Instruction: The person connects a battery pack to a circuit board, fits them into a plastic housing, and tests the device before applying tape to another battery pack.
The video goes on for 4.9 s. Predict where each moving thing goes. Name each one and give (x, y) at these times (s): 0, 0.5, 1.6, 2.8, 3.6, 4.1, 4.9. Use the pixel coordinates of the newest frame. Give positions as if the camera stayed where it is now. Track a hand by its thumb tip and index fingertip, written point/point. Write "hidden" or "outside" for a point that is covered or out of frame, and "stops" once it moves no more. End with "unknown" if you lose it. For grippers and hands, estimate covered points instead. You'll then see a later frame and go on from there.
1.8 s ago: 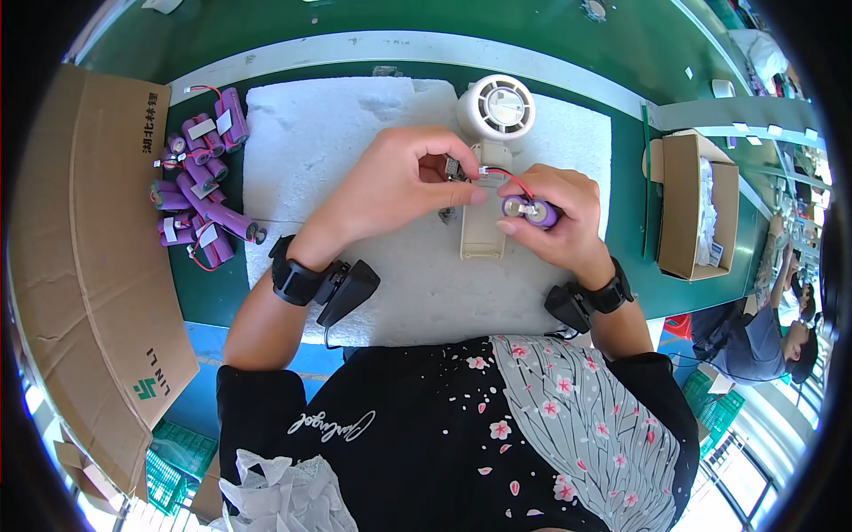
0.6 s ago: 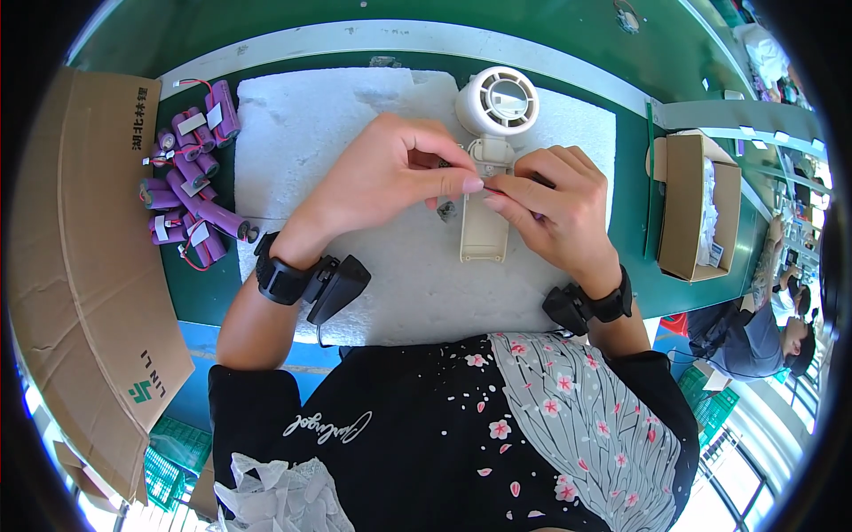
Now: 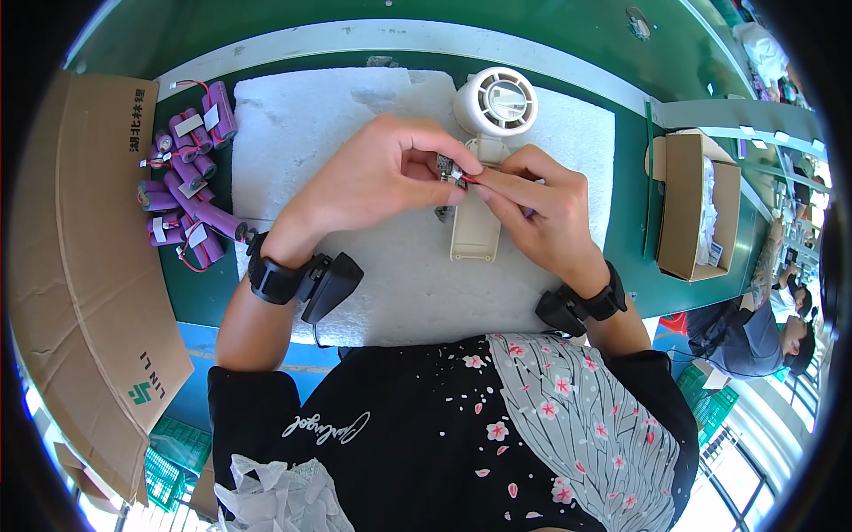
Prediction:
small green circuit board: (451, 170) (461, 153) (471, 154) (485, 165) (490, 165) (489, 164) (487, 175)
left hand: (457, 198)/(476, 176) (450, 185)/(469, 139) (454, 181)/(476, 146) (452, 182)/(477, 149) (453, 175)/(476, 156) (472, 187)/(484, 150) (466, 194)/(485, 160)
right hand: (486, 191)/(477, 172) (487, 193)/(477, 172) (488, 191)/(483, 179) (484, 180)/(500, 154) (487, 180)/(492, 143) (491, 175)/(502, 146) (496, 184)/(499, 164)

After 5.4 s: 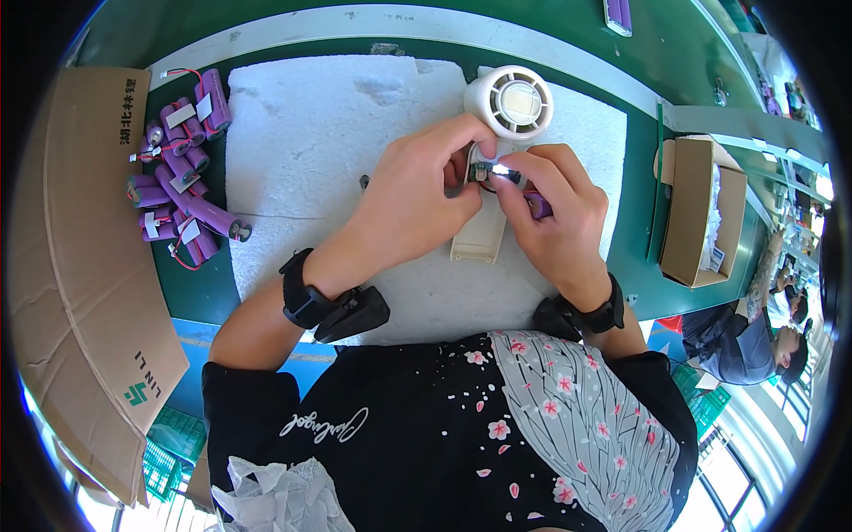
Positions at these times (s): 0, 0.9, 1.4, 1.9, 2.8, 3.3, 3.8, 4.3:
white handheld fan housing: (497, 149) (501, 149) (483, 127) (482, 127) (481, 121) (477, 128) (478, 122) (493, 138)
purple battery pack: (538, 203) (544, 203) (543, 221) (545, 218) (482, 195) (478, 200) (474, 201) (486, 229)
small green circuit board: (495, 172) (487, 174) (477, 149) (482, 151) (485, 152) (480, 155) stops
left hand: (472, 188)/(485, 156) (465, 186)/(500, 171) (457, 165)/(485, 137) (468, 171)/(492, 138) (463, 169)/(492, 144) (461, 180)/(486, 143) (464, 188)/(487, 130) (463, 188)/(493, 132)
right hand: (501, 183)/(506, 164) (494, 192)/(514, 173) (533, 243)/(506, 171) (557, 278)/(520, 163) (493, 248)/(494, 216) (491, 244)/(506, 221) (484, 233)/(478, 157) (481, 235)/(481, 171)

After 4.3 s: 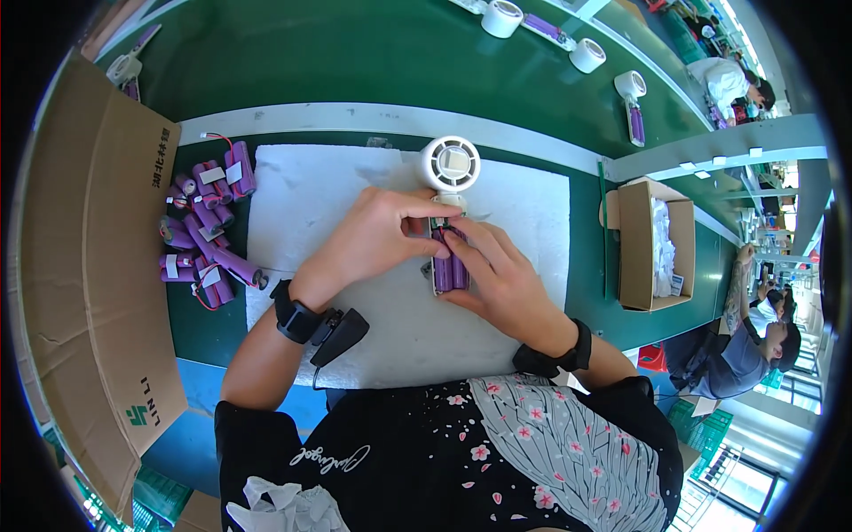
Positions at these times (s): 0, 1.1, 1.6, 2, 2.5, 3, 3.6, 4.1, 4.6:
white handheld fan housing: (450, 203) (569, 68) stops
purple battery pack: (450, 263) hidden (528, 53) stops
white handheld fan housing: (129, 64) (495, 11) (445, 228) (435, 238) (440, 235) (462, 223) stops
purple battery pack: (240, 170) (240, 170) (240, 170) (240, 170) (259, 145) (513, 244) (495, 271) (487, 277) hidden
small green circuit board: hidden hidden hidden hidden hidden (435, 234) (440, 252) (437, 242) (436, 245)
left hand: (437, 252)/(458, 206) (444, 193)/(449, 175) (470, 233)/(452, 210) (462, 246)/(449, 226) (460, 258)/(452, 240) (450, 249)/(454, 238) (434, 268)/(449, 248) (416, 254)/(435, 253) (442, 263)/(441, 252)
right hand: (454, 291)/(449, 236) (506, 33)/(516, 14) (479, 175)/(439, 130) (253, 132)/(248, 109) (302, 69)/(297, 77) (481, 240)/(480, 226) (464, 263)/(464, 256) (457, 263)/(454, 258) (459, 264)/(455, 256)

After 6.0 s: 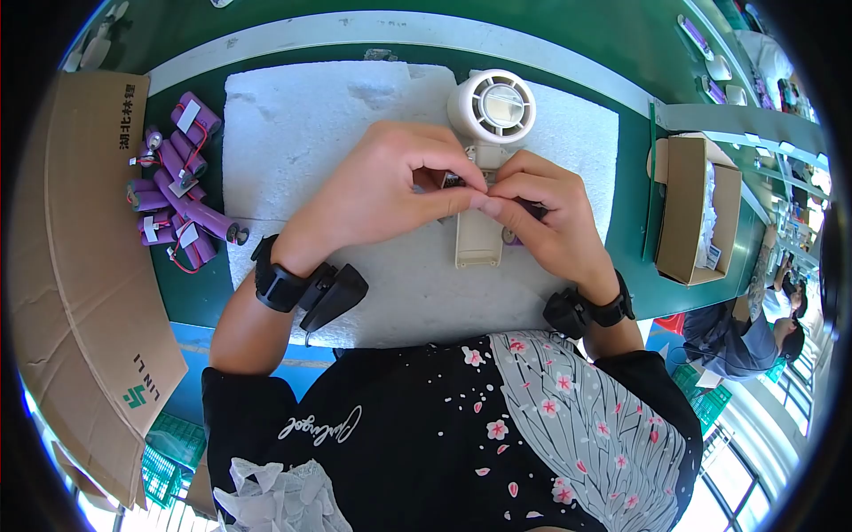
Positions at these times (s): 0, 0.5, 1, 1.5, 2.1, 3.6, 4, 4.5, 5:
small green circuit board: (454, 181) (439, 172) (460, 173) (477, 169) (476, 167) (491, 168) (491, 175) (491, 174) (481, 176)
left hand: (469, 205)/(471, 188) (466, 193)/(464, 178) (455, 201)/(489, 167) (451, 197)/(473, 169) (455, 198)/(473, 172) (453, 187)/(483, 155) (452, 186)/(478, 166) (448, 182)/(472, 166) (454, 201)/(476, 161)
right hand: (487, 210)/(488, 203) (493, 200)/(490, 188) (488, 205)/(487, 193) (489, 201)/(490, 199) (492, 201)/(491, 201) (484, 189)/(500, 150) (483, 193)/(493, 153) (481, 188)/(489, 150) (488, 188)/(491, 163)

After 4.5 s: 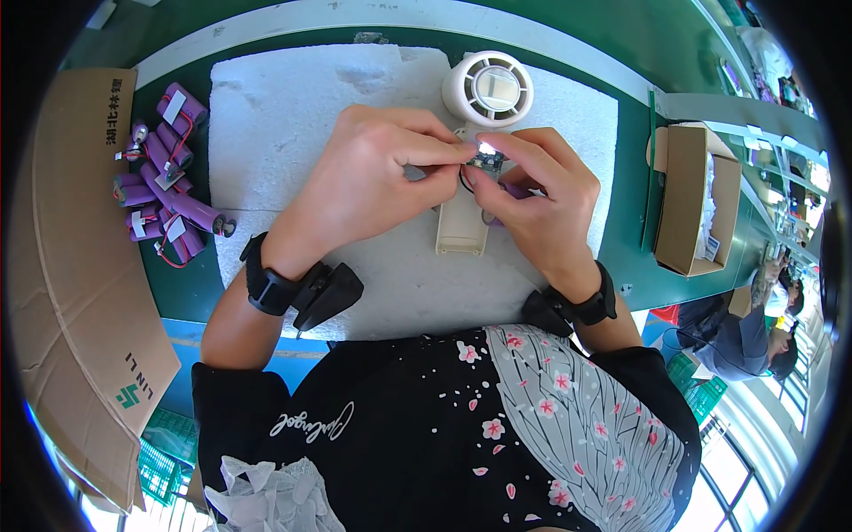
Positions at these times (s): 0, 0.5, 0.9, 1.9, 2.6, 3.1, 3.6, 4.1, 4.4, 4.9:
white handheld fan housing: (478, 138) (478, 139) (478, 141) (477, 138) (458, 120) (461, 119) (462, 117) (456, 109) stops
purple battery pack: (507, 203) (504, 215) (505, 214) (505, 214) (522, 177) (514, 176) (514, 175) (501, 168) (514, 169) (522, 172)
small green circuit board: (486, 160) (476, 162) (474, 166) (467, 164) (458, 143) (458, 140) (459, 139) (454, 131) stops
white tape backing paper: hidden hidden hidden hidden (530, 183) (522, 171) (521, 171) (531, 167) (536, 165) hidden
left hand: (442, 168)/(467, 151) (448, 188)/(471, 146) (449, 190)/(463, 154) (443, 177)/(478, 156) (434, 160)/(466, 136) (435, 157)/(467, 133) (438, 157)/(470, 130) (429, 152)/(466, 122) stops
right hand: (476, 174)/(485, 136) (483, 175)/(486, 149) (481, 178)/(482, 155) (478, 167)/(494, 154) (518, 207)/(528, 164) (521, 196)/(529, 191) (528, 189)/(539, 191) (522, 191)/(527, 180) (559, 174)/(563, 165) (559, 182)/(563, 133)

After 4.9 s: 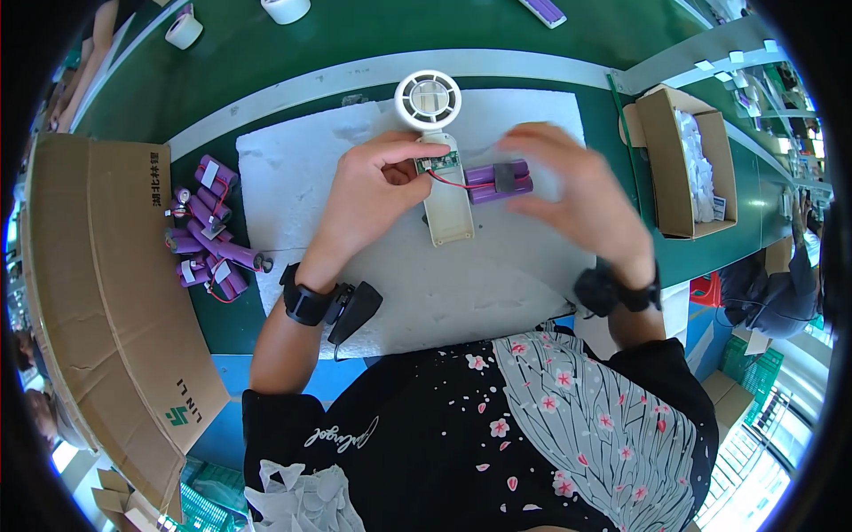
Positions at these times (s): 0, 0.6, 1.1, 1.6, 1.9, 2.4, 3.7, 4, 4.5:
white handheld fan housing: (435, 144) (439, 140) (440, 142) (438, 137) (435, 140) (434, 141) (432, 149) (437, 142) outside
purple battery pack: (499, 181) (510, 217) (509, 214) (461, 219) (456, 214) (458, 208) (450, 214) (448, 205) outside
left hand: (421, 180)/(441, 150) (437, 189)/(451, 154) (441, 188)/(453, 154) (439, 181)/(453, 153) (431, 186)/(452, 156) (435, 183)/(456, 157) (438, 199)/(450, 149) (444, 189)/(453, 133) (434, 148)/(429, 103)
right hand: (535, 182)/(524, 137) (520, 242)/(473, 181) (533, 261)/(480, 165) (481, 262)/(454, 183) (475, 251)/(456, 197) (483, 248)/(463, 206) (468, 237)/(447, 184) (466, 229)/(454, 171) outside

